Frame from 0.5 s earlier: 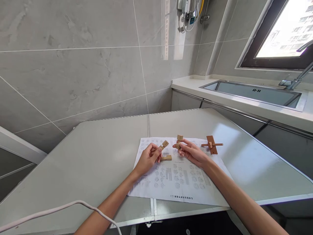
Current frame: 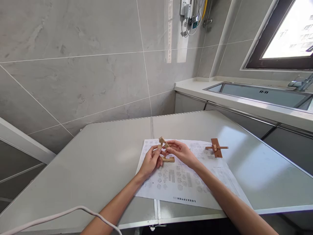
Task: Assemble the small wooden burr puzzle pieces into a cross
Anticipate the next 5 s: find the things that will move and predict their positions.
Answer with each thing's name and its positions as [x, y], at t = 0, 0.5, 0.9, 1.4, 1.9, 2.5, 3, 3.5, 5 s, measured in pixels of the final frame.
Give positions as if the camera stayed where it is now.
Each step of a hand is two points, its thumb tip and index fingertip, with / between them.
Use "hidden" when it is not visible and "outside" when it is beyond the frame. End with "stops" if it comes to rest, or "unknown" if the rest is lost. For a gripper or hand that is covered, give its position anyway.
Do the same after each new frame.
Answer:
light wooden notched puzzle piece: [164, 142] [164, 145] [164, 146] [162, 147] [162, 147] [157, 145] [159, 146] [162, 151] [165, 154]
light wooden notched puzzle piece: [161, 151] [163, 145] [163, 144] [165, 145] [166, 146] [159, 144] [161, 145] [162, 150] [164, 154]
light wooden notched puzzle piece: [168, 159] [168, 159] [168, 159] [168, 159] [168, 159] [167, 159] [168, 152] [168, 151] [168, 157]
left hand: [161, 148]/[163, 149] [164, 149]/[167, 152] [165, 150]/[166, 154] [162, 148]/[164, 153] [164, 149]/[164, 154] [158, 145]/[158, 152] [160, 146]/[161, 152] [162, 148]/[164, 150] [173, 161]/[169, 148]
right hand: [168, 148]/[164, 143] [167, 152]/[168, 149] [168, 152]/[168, 151] [166, 151]/[166, 150] [166, 152]/[168, 150] [165, 155]/[166, 153] [167, 153]/[167, 152] [171, 146]/[169, 145] [169, 152]/[165, 149]

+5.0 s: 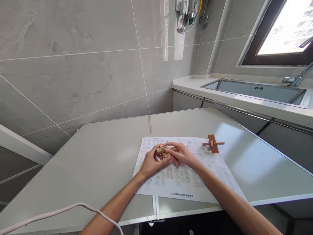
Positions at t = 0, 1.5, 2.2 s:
light wooden notched puzzle piece: [162, 152] [188, 135] [201, 137]
light wooden notched puzzle piece: [161, 151] [188, 135] [201, 137]
light wooden notched puzzle piece: [165, 154] [189, 135] [202, 137]
right hand: [166, 150]/[162, 147] [186, 134]/[188, 139] [197, 133]/[196, 139]

